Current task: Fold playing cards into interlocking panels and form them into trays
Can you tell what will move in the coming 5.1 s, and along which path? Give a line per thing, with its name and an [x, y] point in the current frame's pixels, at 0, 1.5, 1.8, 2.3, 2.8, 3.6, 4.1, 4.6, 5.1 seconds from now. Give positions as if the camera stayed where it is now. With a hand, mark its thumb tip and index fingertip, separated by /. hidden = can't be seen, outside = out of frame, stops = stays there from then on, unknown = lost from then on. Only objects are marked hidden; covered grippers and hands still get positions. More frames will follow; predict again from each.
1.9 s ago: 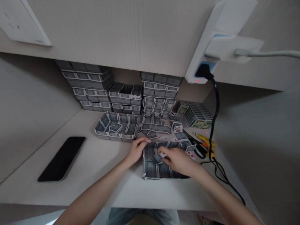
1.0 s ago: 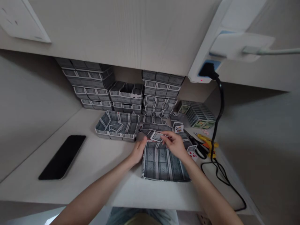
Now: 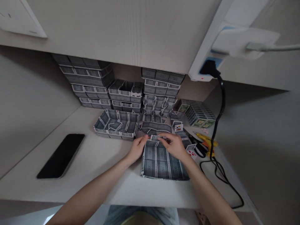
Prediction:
left hand: [148, 136]/[152, 140] [150, 147]/[154, 143] [150, 149]/[154, 140] [149, 149]/[153, 147] [149, 149]/[155, 143] [150, 148]/[155, 144] [149, 148]/[154, 148] [151, 148]/[155, 145] [151, 148]/[156, 142]
right hand: [160, 139]/[158, 137] [154, 142]/[152, 140] [154, 142]/[151, 140] [159, 142]/[153, 143] [157, 139]/[152, 139] [157, 140]/[152, 139] [161, 144]/[156, 143] [157, 142]/[155, 141] [156, 143]/[154, 142]

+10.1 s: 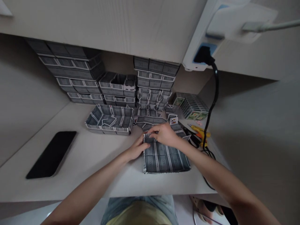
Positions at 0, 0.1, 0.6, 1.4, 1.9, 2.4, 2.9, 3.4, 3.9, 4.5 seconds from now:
right hand: [151, 135]/[147, 135] [151, 135]/[147, 134] [151, 135]/[146, 135] [152, 135]/[149, 135] [150, 134]/[147, 135] [154, 134]/[151, 135] [159, 134]/[155, 135] [157, 136]/[154, 135] [156, 138]/[153, 137] [154, 140]/[152, 138]

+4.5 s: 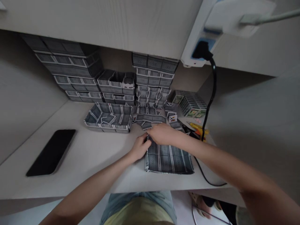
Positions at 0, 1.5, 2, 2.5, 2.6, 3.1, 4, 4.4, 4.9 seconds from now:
left hand: [150, 141]/[155, 138] [150, 139]/[149, 138] [150, 138]/[150, 136] [149, 138]/[150, 136] [149, 138]/[150, 136] [149, 138]/[148, 134] [150, 136]/[150, 135] [151, 138]/[153, 137] [155, 143]/[158, 139]
right hand: [153, 137]/[151, 136] [158, 133]/[154, 134] [158, 132]/[154, 132] [158, 133]/[154, 132] [158, 133]/[155, 132] [160, 133]/[156, 133] [158, 136]/[156, 134] [161, 136]/[158, 135] [164, 137]/[158, 137]

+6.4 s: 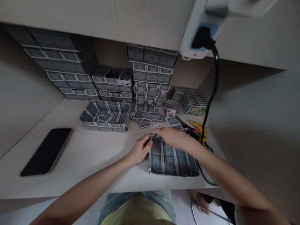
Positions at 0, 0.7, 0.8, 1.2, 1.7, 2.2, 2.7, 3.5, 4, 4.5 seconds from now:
woven playing-card tray: [172, 157] [167, 152] [161, 148] [156, 148] [156, 148] [156, 149] [156, 149] [163, 152] [161, 152] [145, 128]
left hand: [152, 142]/[157, 135] [148, 137]/[150, 132] [143, 133]/[145, 130] [140, 131]/[143, 131] [140, 131]/[143, 133] [140, 130]/[143, 134] [140, 130]/[142, 128] [143, 134]/[144, 139] [139, 128]/[143, 138] [141, 140]/[140, 122]
right hand: [163, 136]/[155, 136] [157, 134]/[152, 133] [152, 131]/[147, 130] [147, 128]/[144, 127] [146, 129]/[144, 128] [146, 129]/[144, 128] [146, 128]/[144, 126] [150, 139]/[144, 134] [143, 139]/[146, 144] [151, 130]/[149, 124]

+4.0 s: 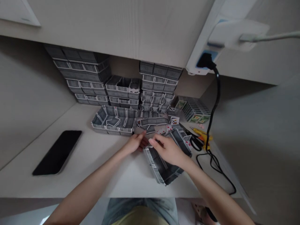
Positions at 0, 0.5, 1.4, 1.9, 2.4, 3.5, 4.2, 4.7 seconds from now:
woven playing-card tray: [167, 156] [154, 132] [157, 133] [157, 133] [158, 133] [164, 145] [158, 148] [159, 148]
left hand: [146, 132]/[149, 142] [150, 143]/[149, 126] [156, 153]/[157, 141] [157, 153]/[158, 142] [156, 153]/[157, 143] [144, 130]/[149, 131] [145, 128]/[148, 130] [145, 130]/[149, 129]
right hand: [152, 141]/[154, 147] [159, 134]/[156, 128] [162, 147]/[161, 136] [162, 142]/[162, 135] [163, 142]/[165, 126] [170, 132]/[168, 125] [163, 132]/[161, 132] [161, 134]/[159, 123]

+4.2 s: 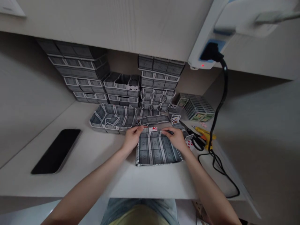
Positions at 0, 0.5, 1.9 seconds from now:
left hand: [145, 127]/[147, 129] [144, 129]/[148, 128] [142, 141]/[147, 126]
right hand: [163, 132]/[161, 131] [161, 133]/[159, 122] [151, 132]/[144, 132]

